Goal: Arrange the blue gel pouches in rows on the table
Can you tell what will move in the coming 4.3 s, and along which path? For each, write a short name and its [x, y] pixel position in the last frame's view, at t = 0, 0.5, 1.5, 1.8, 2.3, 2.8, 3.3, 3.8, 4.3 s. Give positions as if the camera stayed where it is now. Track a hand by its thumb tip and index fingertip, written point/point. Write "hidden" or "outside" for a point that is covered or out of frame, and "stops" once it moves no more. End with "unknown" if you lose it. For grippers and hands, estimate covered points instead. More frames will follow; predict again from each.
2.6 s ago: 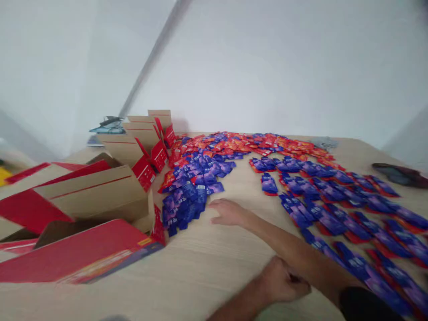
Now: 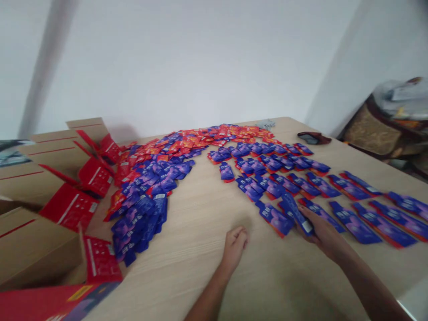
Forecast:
blue gel pouch: [296, 215] [335, 218] [302, 218] [302, 217] [328, 217] [300, 215] [296, 216] [297, 212] [301, 214]
right hand: [299, 216]/[291, 215] [347, 223]/[337, 220] [315, 218]/[308, 215] [313, 215]/[308, 209] [327, 217]/[329, 217] [317, 225]/[313, 226] [310, 227]/[305, 223] [311, 228]/[308, 222] [311, 212]/[309, 205]

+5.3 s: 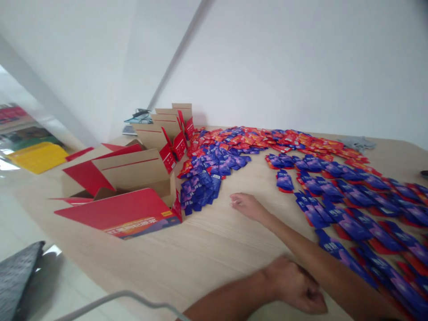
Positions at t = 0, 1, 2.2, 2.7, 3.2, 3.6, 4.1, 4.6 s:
blue gel pouch: [214, 186] [213, 183] outside outside outside outside outside outside
left hand: [321, 307]/[311, 300] [313, 262]/[316, 256] [308, 270]/[299, 275] stops
right hand: [232, 203]/[229, 199] [209, 189]/[216, 176] outside outside outside outside outside outside

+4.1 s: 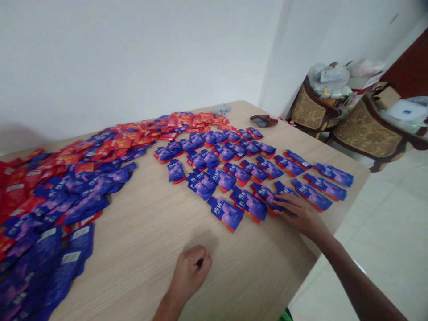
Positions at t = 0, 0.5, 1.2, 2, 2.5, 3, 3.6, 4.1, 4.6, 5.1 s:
blue gel pouch: [81, 241] [81, 241] [81, 241] [81, 241] [81, 241] [79, 247] [186, 211] [289, 205] [280, 198] [276, 195]
left hand: [206, 253]/[199, 267] [206, 254]/[199, 269] [209, 265]/[204, 277] [221, 270]/[212, 276] [221, 258]/[221, 245] [219, 259]/[221, 250] [207, 264]/[199, 275] [205, 257]/[198, 271] stops
right hand: [279, 212]/[273, 202] [278, 215]/[274, 204] [244, 289]/[236, 265] [106, 261]/[102, 252] [76, 255]/[87, 233] [77, 251]/[81, 236] [194, 213]/[188, 210] [291, 217]/[294, 211] [290, 208]/[286, 205] [289, 205]/[283, 200]

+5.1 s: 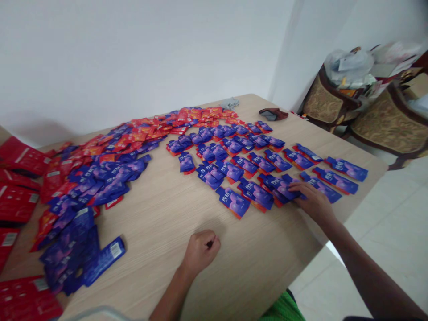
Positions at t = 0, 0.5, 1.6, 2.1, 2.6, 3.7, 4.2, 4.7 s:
blue gel pouch: [282, 186] [282, 188] [296, 193] [294, 188] stops
blue gel pouch: [104, 260] [104, 260] [104, 260] [104, 260] [104, 260] [185, 220] [317, 189] [307, 190]
right hand: [295, 196]/[289, 191] [298, 197]/[285, 190] [292, 206]/[285, 193] [290, 217]/[284, 205] [142, 268]/[130, 264] [189, 210]/[203, 218] [327, 193]/[324, 198] [315, 191]/[316, 191]

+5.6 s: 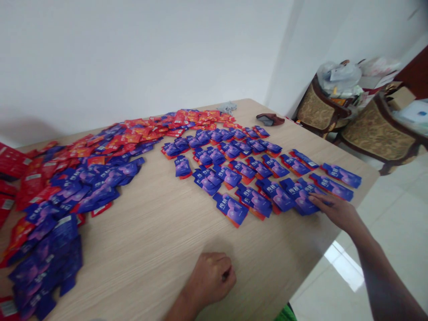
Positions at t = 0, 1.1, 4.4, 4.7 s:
blue gel pouch: [66, 233] [66, 233] [70, 233] [77, 230]
right hand: [311, 200]/[309, 196] [297, 213]/[296, 208] [69, 246]/[78, 218] [82, 234]/[85, 231]

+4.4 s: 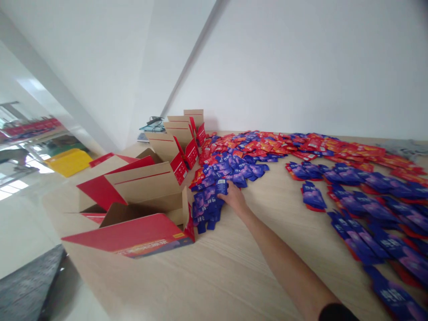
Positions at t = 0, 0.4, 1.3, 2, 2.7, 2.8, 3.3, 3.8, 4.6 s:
blue gel pouch: [221, 188] [236, 192] outside outside hidden hidden hidden hidden hidden
right hand: [219, 196]/[226, 182] [237, 196]/[236, 195] [415, 312]/[392, 297] outside unknown

